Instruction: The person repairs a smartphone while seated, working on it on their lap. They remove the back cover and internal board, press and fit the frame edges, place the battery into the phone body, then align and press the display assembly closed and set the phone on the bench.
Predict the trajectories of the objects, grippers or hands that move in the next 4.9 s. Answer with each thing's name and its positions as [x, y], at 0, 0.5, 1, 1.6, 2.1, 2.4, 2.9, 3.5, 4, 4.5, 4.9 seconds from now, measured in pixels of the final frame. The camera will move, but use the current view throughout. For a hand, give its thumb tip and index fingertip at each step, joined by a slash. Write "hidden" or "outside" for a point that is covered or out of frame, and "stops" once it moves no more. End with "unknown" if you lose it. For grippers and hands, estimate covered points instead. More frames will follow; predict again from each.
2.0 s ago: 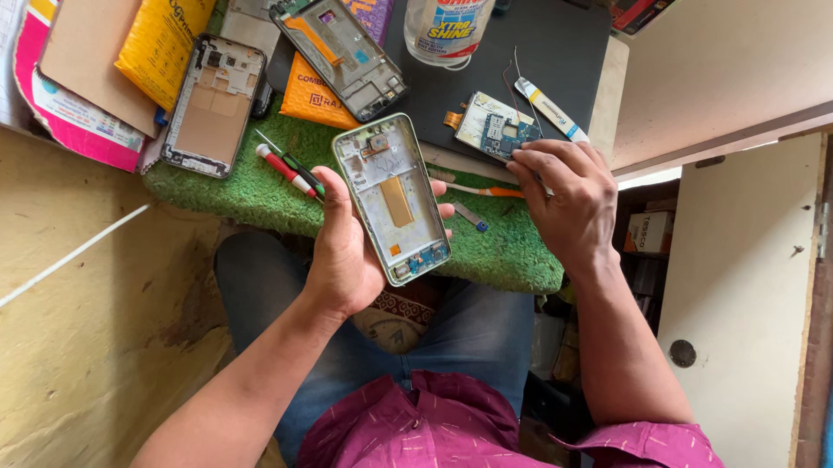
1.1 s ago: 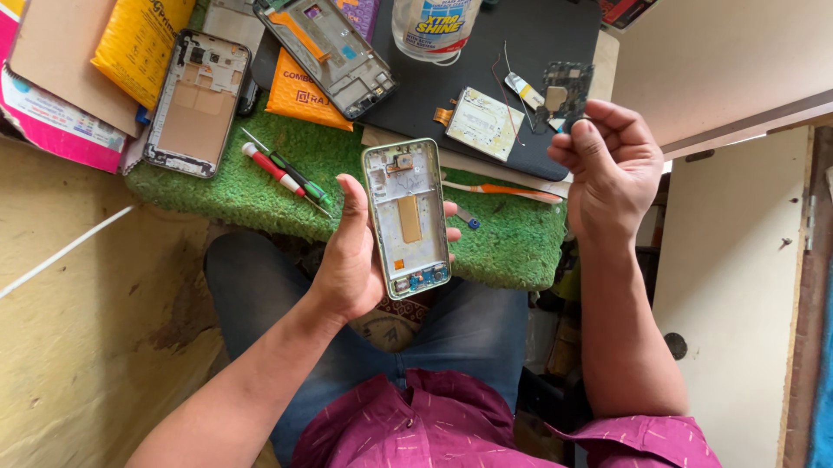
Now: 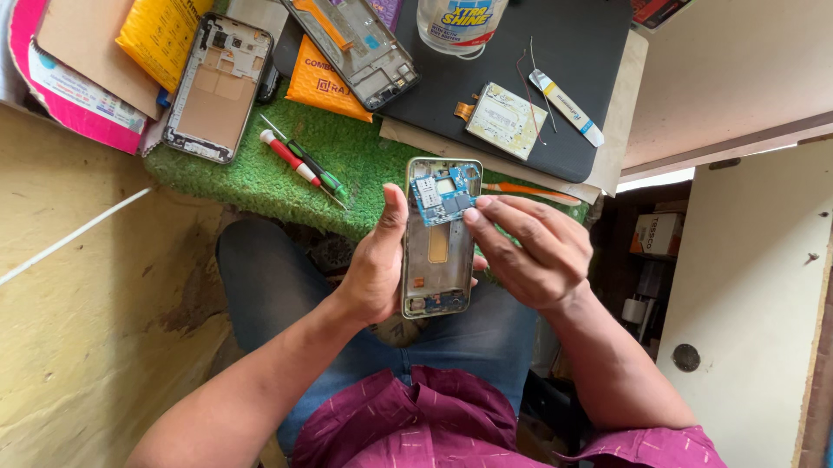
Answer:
light green phone frame: [440, 239] [432, 237] [438, 234] [438, 238] [441, 236] [446, 241] [447, 248] [454, 247] [460, 254] [445, 271] [462, 254]
blue phone circuit board: [442, 196] [455, 194] [462, 179] [450, 198] [442, 195] [445, 199] [448, 201] [457, 201] [465, 211] [451, 223] [467, 207]
left hand: [382, 192]/[464, 198] [376, 192]/[459, 199] [390, 187]/[461, 194] [393, 193]/[460, 195] [399, 192]/[464, 203] [404, 200]/[469, 207] [445, 216]/[466, 202] [448, 213]/[481, 202] [455, 226]/[477, 218] [445, 221]/[459, 223] [467, 240]/[471, 213]
right hand: [469, 235]/[471, 211] [492, 210]/[497, 202] [479, 204]/[489, 135] [481, 198]/[489, 200] [471, 201]/[481, 203] [470, 206]/[486, 213] [470, 210]/[487, 219] [504, 190]/[486, 180] [490, 198]/[481, 189] [476, 215]/[464, 201] [489, 201]/[480, 186]

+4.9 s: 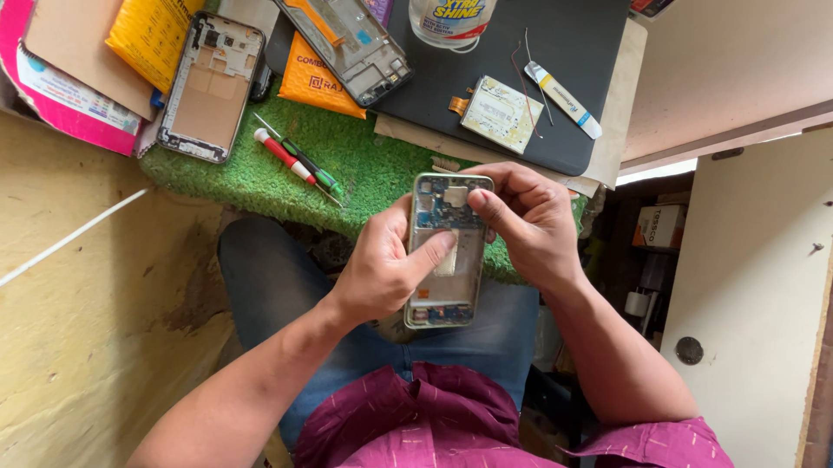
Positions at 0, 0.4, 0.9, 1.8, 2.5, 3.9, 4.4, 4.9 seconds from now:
light green phone frame: [448, 251] [423, 208] [412, 201] [315, 201] [313, 202] [316, 209] [366, 225] [384, 243]
blue phone circuit board: [452, 203] [421, 153] [411, 149] [299, 151] [294, 157] [298, 165] [348, 195] [370, 204]
thin red antenna cable: [523, 88] [523, 88] [524, 91] [410, 200] [408, 205] [400, 209] [417, 212] [431, 214]
left hand: [452, 237]/[456, 209] [425, 188]/[421, 158] [423, 205]/[407, 153] [331, 177]/[303, 151] [319, 172]/[298, 154] [339, 181]/[312, 160] [387, 198]/[354, 190] [385, 199]/[365, 190]
right hand: [474, 197]/[466, 181] [545, 146]/[562, 121] [547, 129]/[552, 128] [447, 214]/[447, 224] [445, 218]/[443, 232] [424, 223]/[424, 222] [410, 221]/[414, 209] [431, 214]/[431, 206]

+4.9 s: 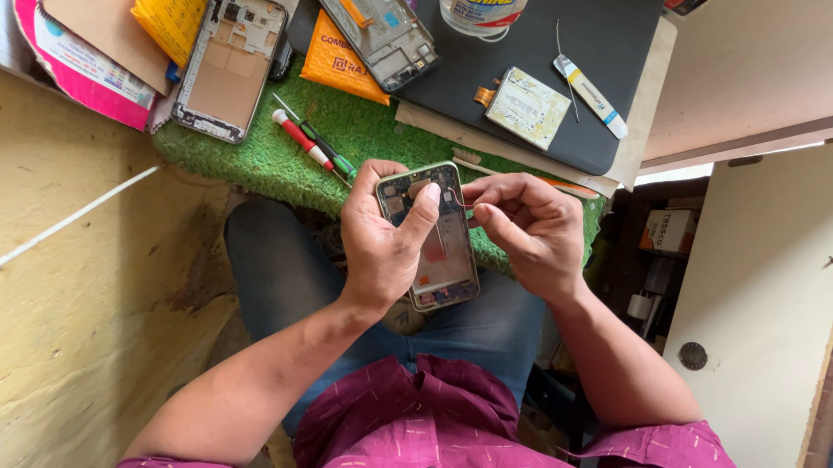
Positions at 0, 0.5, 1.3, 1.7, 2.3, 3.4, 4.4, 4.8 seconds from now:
light green phone frame: [429, 237] [420, 219] [428, 214] [425, 217] stops
blue phone circuit board: [419, 195] [409, 181] [420, 182] [417, 187] stops
left hand: [436, 190]/[415, 180] [431, 186]/[427, 157] [445, 198]/[385, 112] [445, 202]/[396, 132] [446, 203]/[404, 139] [444, 205]/[404, 139] [446, 203]/[410, 162] [448, 204]/[412, 166]
right hand: [480, 209]/[480, 200] [466, 216]/[472, 209] [467, 218]/[479, 210] [468, 222]/[478, 214] [468, 223]/[477, 216] [465, 226]/[476, 216] [463, 228]/[475, 220] [478, 223]/[484, 213]

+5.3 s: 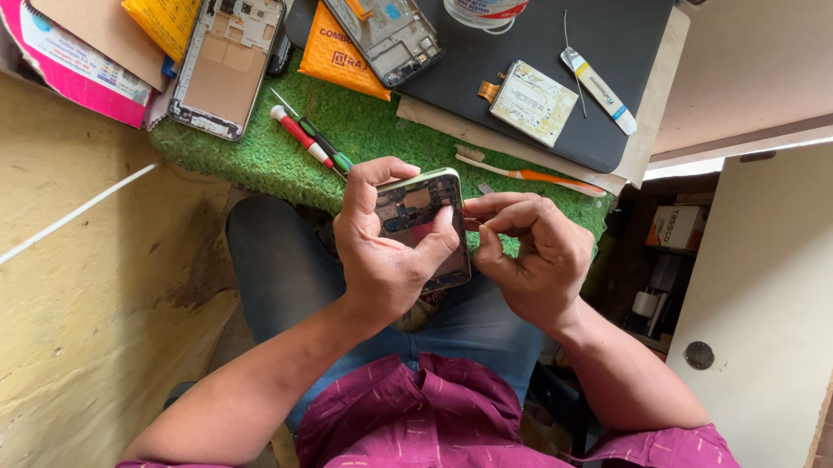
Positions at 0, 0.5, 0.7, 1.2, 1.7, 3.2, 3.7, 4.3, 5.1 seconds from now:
light green phone frame: [424, 230] [424, 227] [423, 229] [426, 227] [430, 231] [422, 232] [444, 242] [439, 242] [460, 228]
blue phone circuit board: [416, 203] [415, 197] [414, 198] [419, 196] [420, 198] [415, 199] [443, 208] [435, 203] [410, 230]
thin red antenna cable: [472, 221] [467, 230] [464, 230] [471, 223] [477, 215] [462, 236] [482, 245] [483, 275] [498, 241]
left hand: [453, 214]/[411, 172] [454, 209]/[411, 168] [451, 207]/[408, 168] [457, 205]/[414, 167] [456, 206]/[417, 167] [453, 206]/[410, 170] [463, 212]/[441, 180] [454, 206]/[428, 176] [428, 215]/[421, 165]
right hand: [479, 229]/[490, 223] [467, 230]/[483, 226] [463, 232]/[478, 227] [467, 235]/[477, 228] [487, 224]/[501, 216] [480, 231]/[490, 222] [485, 227]/[484, 217] [479, 252]/[477, 235] [528, 201]/[522, 185]

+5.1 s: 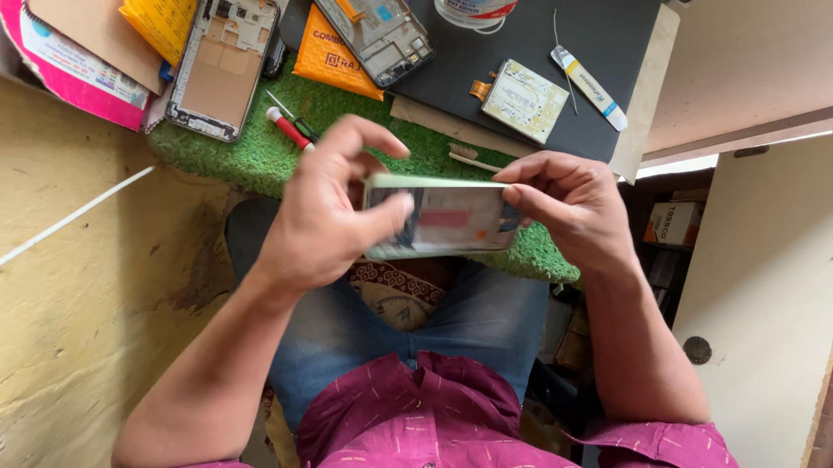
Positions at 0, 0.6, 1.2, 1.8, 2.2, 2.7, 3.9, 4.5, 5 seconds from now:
light green phone frame: [442, 217] [466, 261] [463, 266] [462, 273] [464, 271] [454, 269] [433, 278] [423, 279] [422, 283]
blue phone circuit board: [392, 218] [428, 300] [428, 309] [425, 314] [426, 312] [417, 310] [401, 321] [394, 322] [390, 327]
thin red antenna cable: [479, 230] [489, 204] [493, 204] [489, 214] [490, 214] [485, 219] hidden hidden hidden
left hand: [409, 204]/[402, 156] [470, 225]/[472, 227] [473, 231]/[466, 245] [474, 235]/[464, 250] [475, 234]/[465, 250] [463, 233]/[456, 250] [454, 227]/[427, 253] [447, 227]/[419, 254] [447, 233]/[415, 257]
right hand: [509, 191]/[503, 176] [510, 206]/[501, 185] [514, 213]/[506, 192] [516, 208]/[504, 199] [511, 209]/[510, 200] [502, 214]/[508, 203] [479, 228]/[483, 220] [474, 233]/[473, 226] [467, 246]/[460, 233]

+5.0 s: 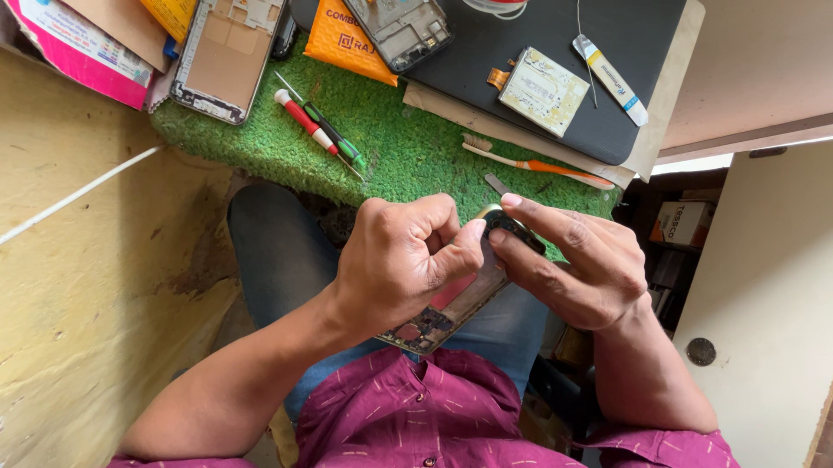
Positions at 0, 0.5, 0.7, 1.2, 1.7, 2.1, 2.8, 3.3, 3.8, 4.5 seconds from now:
light green phone frame: [453, 283] [456, 287] [453, 289] [453, 290] [457, 283] [460, 279] [440, 270] [447, 267] [455, 264] [459, 264]
left hand: [482, 230]/[444, 255] [487, 233]/[447, 258] [479, 238]/[443, 263] [479, 241]/[438, 264] [480, 240]/[435, 258] [482, 240]/[437, 256] [459, 248]/[413, 261] [463, 246]/[419, 263] [473, 245]/[429, 259] [475, 243]/[432, 257]
right hand: [501, 245]/[497, 231] [505, 248]/[500, 234] [503, 244]/[506, 238] [514, 238]/[516, 237] [504, 240]/[523, 227] [508, 240]/[525, 228] [491, 240]/[509, 232] [496, 241]/[518, 233] [506, 239]/[527, 237] [507, 236]/[526, 229]

